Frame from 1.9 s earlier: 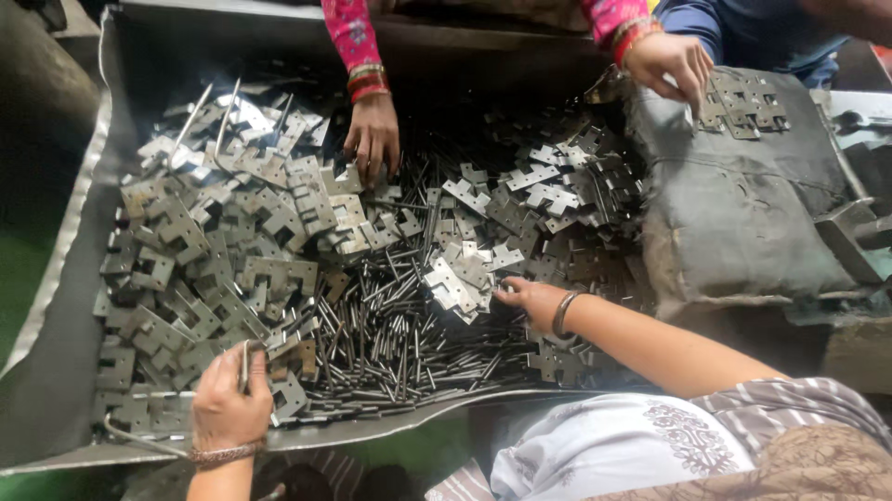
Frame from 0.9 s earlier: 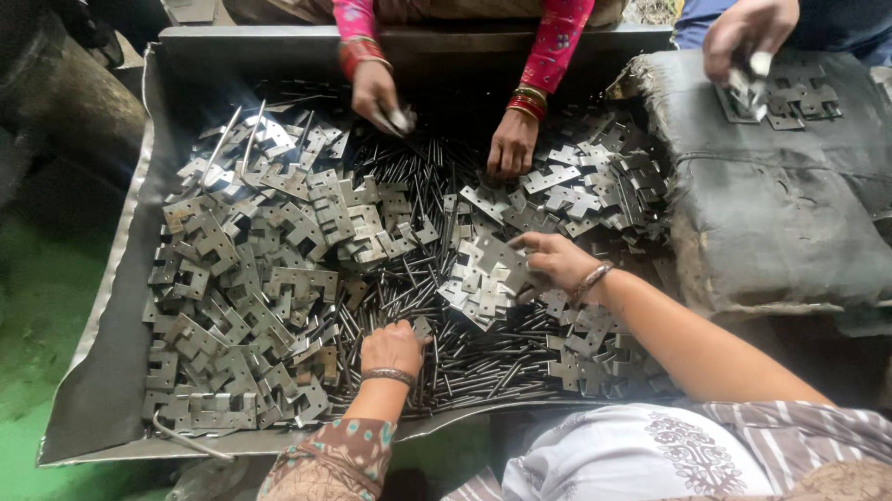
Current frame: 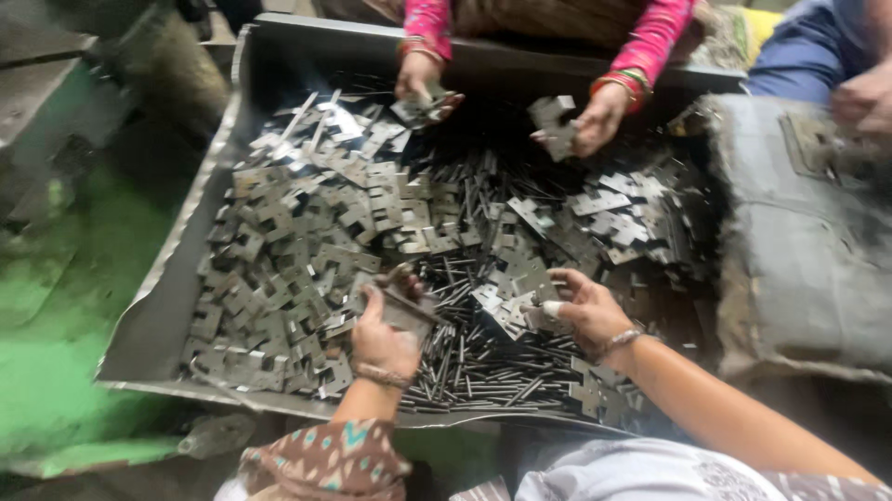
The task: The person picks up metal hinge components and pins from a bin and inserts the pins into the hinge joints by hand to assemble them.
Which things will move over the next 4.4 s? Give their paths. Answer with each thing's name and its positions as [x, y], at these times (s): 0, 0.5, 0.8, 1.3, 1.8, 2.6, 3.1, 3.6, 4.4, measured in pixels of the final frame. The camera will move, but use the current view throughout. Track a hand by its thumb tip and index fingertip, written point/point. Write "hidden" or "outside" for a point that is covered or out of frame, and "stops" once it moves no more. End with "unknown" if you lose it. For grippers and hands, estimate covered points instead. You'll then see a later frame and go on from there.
steel hinge leaf: [394, 309] [489, 284] [604, 277] [829, 264] [829, 264] [829, 264] [829, 264] [829, 264] hidden
steel hinge leaf: [537, 295] [512, 296] [625, 287] [849, 270] [849, 270] [849, 270] [849, 270] [849, 270] hidden
steel hinge leaf: hidden hidden hidden [350, 262] [430, 257] [433, 281] [471, 272] [458, 287] [806, 214]
steel hinge leaf: hidden hidden hidden hidden hidden [578, 327] [586, 323] [610, 292] [810, 233]
left hand: [378, 287]/[393, 278] [488, 281]/[492, 284] [340, 253]/[308, 246] [329, 260]/[298, 247] [408, 278]/[401, 272] [405, 286]/[393, 276] [461, 264]/[466, 248] [464, 265]/[472, 267] [414, 305]/[413, 273]
right hand: [550, 306]/[544, 279] [527, 319]/[505, 272] [754, 253]/[736, 225] [622, 264]/[609, 247] [532, 273]/[501, 252] [580, 334]/[564, 323] [585, 342]/[569, 324] [597, 293]/[592, 275] [799, 245]/[804, 215]

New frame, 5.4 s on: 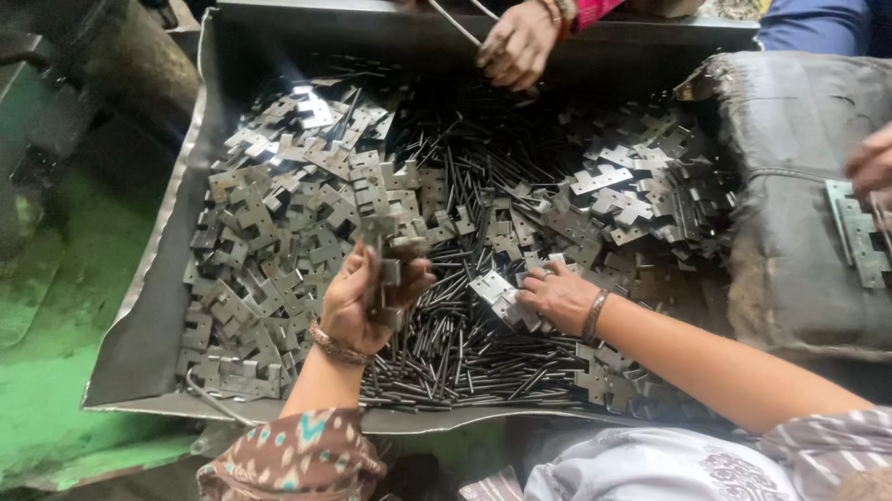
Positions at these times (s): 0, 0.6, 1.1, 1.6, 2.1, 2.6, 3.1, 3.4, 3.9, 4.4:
steel hinge leaf: [382, 271] [450, 297] [430, 276] [435, 307] [512, 278] [854, 189] [834, 235] [834, 235] [834, 235] hidden
steel hinge leaf: hidden [551, 311] [550, 276] [519, 269] [530, 287] [861, 200] [857, 238] [857, 238] [857, 238] hidden
steel hinge leaf: hidden hidden hidden hidden hidden [384, 282] [401, 288] [458, 306] [431, 290] [456, 305]
steel hinge leaf: hidden hidden hidden hidden hidden hidden [542, 265] [545, 270] [579, 266] [537, 255]
left hand: [367, 245]/[390, 234] [437, 302]/[436, 296] [418, 284]/[421, 274] [439, 288]/[448, 277] [455, 316]/[444, 299] [385, 315]/[378, 290] [416, 269]/[424, 271] [441, 316]/[435, 307] [415, 297]/[420, 289] [448, 275]/[463, 270]
right hand: [546, 317]/[521, 297] [563, 314]/[547, 302] [565, 287]/[562, 273] [534, 293]/[523, 245] [550, 289]/[527, 263] [852, 229]/[870, 188] [558, 311]/[515, 282] [554, 301]/[529, 274] [595, 254]/[590, 248] [542, 274]/[531, 223]

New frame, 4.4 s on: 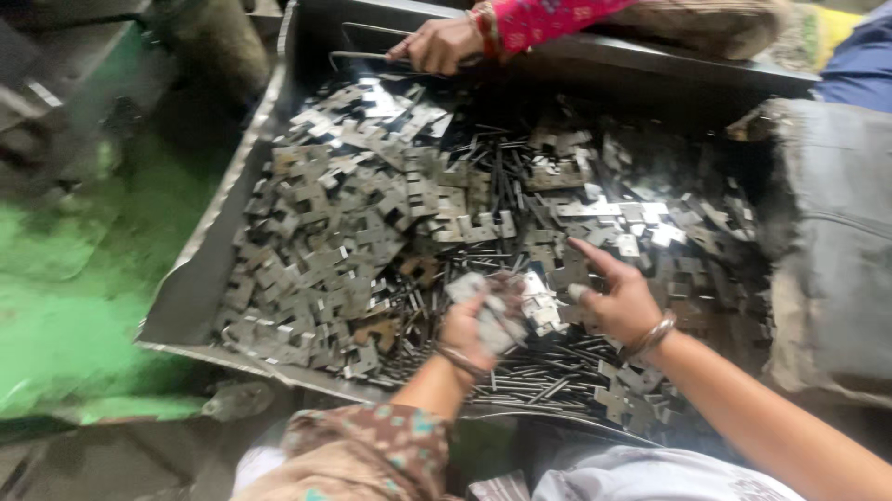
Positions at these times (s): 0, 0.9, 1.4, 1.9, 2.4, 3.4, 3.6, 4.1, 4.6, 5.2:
steel hinge leaf: hidden [336, 261] [401, 265] [368, 273] [333, 281] outside [885, 284] [885, 284] hidden hidden
steel hinge leaf: hidden [520, 295] [523, 297] [532, 273] [542, 245] outside outside outside hidden hidden
steel hinge leaf: hidden hidden hidden hidden hidden hidden [342, 246] [455, 314] [380, 251] [435, 298]
steel hinge leaf: hidden hidden hidden hidden hidden hidden [572, 292] [560, 286] [532, 296] [536, 302]
left hand: [481, 282]/[497, 279] [363, 284]/[346, 267] [411, 254]/[413, 247] [463, 279]/[462, 269] [349, 257]/[370, 260] [362, 267]/[359, 265] [354, 260]/[347, 249] [446, 316]/[439, 289] [407, 274]/[419, 247] [425, 314]/[434, 295]
right hand: [575, 294]/[571, 244] [850, 250]/[852, 231] [535, 331]/[534, 281] [535, 257]/[523, 239] [610, 246]/[610, 216] outside [800, 252]/[788, 237] [585, 309]/[556, 282] [547, 319]/[532, 293] [547, 314]/[542, 290]

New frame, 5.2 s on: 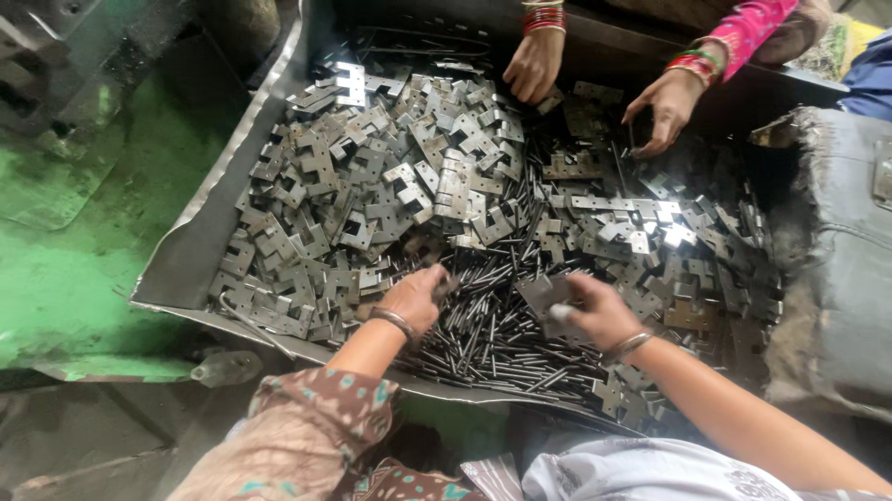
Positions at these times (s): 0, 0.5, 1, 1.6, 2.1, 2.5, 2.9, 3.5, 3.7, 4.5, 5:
steel hinge leaf: [445, 285] [481, 289] [521, 317] [522, 306] outside outside outside hidden hidden hidden hidden
steel hinge leaf: [546, 299] [507, 297] [542, 301] [544, 312] outside outside outside hidden hidden hidden hidden
steel hinge leaf: hidden hidden hidden hidden [375, 283] [393, 295] [468, 251] [493, 329] [483, 314] [497, 317] [534, 304]
steel hinge leaf: hidden hidden hidden hidden [602, 310] [602, 310] [565, 300] [613, 308] [610, 315] [571, 267] [549, 308]
left hand: [429, 301]/[440, 282] [503, 288]/[518, 276] [493, 285]/[532, 285] [500, 266]/[543, 281] [362, 297]/[364, 257] [386, 300]/[386, 286] [447, 271]/[444, 252] [474, 332]/[468, 326] [463, 319]/[460, 314] [484, 278]/[504, 272] [475, 338]/[451, 303]
right hand: [554, 312]/[551, 287] [529, 336]/[510, 272] [537, 329]/[531, 280] [554, 326]/[534, 287] outside [682, 305]/[667, 275] [597, 333]/[571, 309] [614, 312]/[623, 295] [610, 322]/[606, 306] [595, 290]/[586, 266] [565, 319]/[553, 281]

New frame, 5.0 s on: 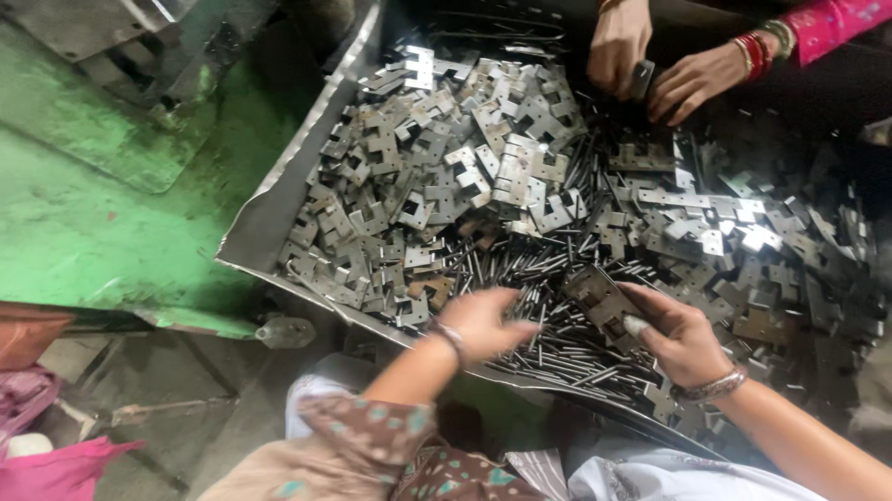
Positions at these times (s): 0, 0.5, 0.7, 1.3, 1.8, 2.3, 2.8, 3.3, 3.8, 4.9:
steel hinge leaf: [596, 303] [692, 284] outside outside hidden hidden hidden hidden hidden hidden
steel hinge leaf: [613, 309] [706, 298] outside outside hidden hidden hidden hidden hidden hidden
steel hinge leaf: hidden hidden [447, 320] [524, 287] [519, 325] [513, 276] [562, 300] [747, 279] hidden hidden
steel hinge leaf: hidden hidden hidden hidden [653, 332] [704, 309] [578, 310] [760, 290] hidden hidden
left hand: [530, 330]/[509, 293] [439, 343]/[419, 290] [450, 346]/[436, 307] [517, 278]/[524, 275] [510, 322]/[515, 314] [531, 286]/[535, 289] [553, 268]/[588, 282] [460, 295]/[457, 267] [493, 299]/[493, 294] [502, 328]/[496, 313]
right hand: [629, 323]/[620, 283] [702, 313]/[703, 276] outside [658, 329]/[634, 271] [672, 343]/[658, 313] [708, 301]/[703, 280] [583, 350]/[572, 287] [758, 297]/[762, 266] outside [720, 292]/[718, 268]

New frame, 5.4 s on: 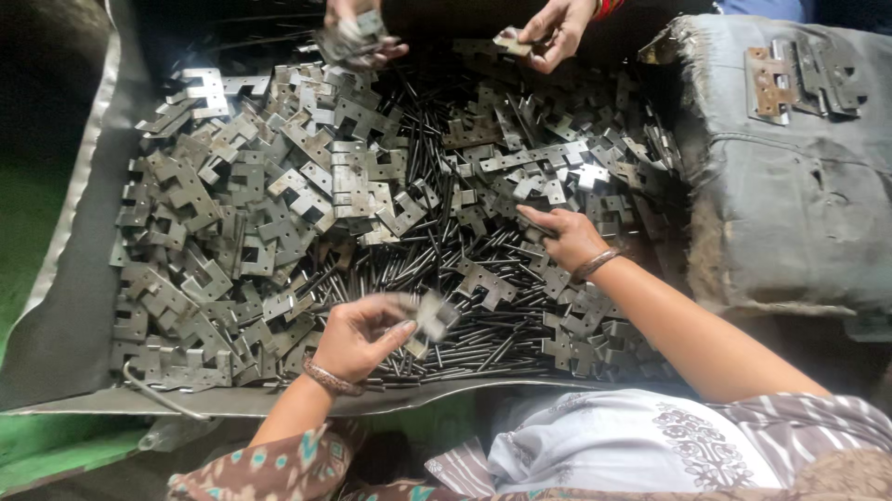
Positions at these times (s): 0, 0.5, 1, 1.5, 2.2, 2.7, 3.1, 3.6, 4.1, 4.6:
steel hinge leaf: [429, 320] [331, 302] [390, 334] [487, 279] [792, 172] [816, 197] [816, 197] hidden hidden hidden
steel hinge leaf: [537, 223] [537, 230] [406, 343] [504, 288] [702, 237] [836, 203] [836, 203] hidden hidden hidden
steel hinge leaf: hidden hidden hidden hidden [400, 333] [304, 288] [316, 330] [336, 338] [425, 306] [490, 245]
steel hinge leaf: hidden hidden hidden hidden [484, 286] [474, 276] [536, 230] [540, 256] [475, 265] [500, 257]
left hand: [412, 331]/[414, 309] [363, 334]/[340, 277] [388, 286]/[425, 276] [320, 322]/[298, 314] [387, 342]/[396, 334] [323, 310]/[311, 273] [326, 330]/[323, 310] [332, 345]/[333, 318] [389, 276]/[433, 270] [400, 323]/[375, 305]
right hand: [537, 237]/[522, 204] [544, 246]/[528, 229] [450, 337]/[423, 285] [527, 276]/[487, 253] [803, 172]/[818, 138] [492, 305]/[476, 257] [544, 251]/[537, 238] [553, 264]/[535, 242] [495, 298]/[480, 260] [523, 280]/[505, 230]

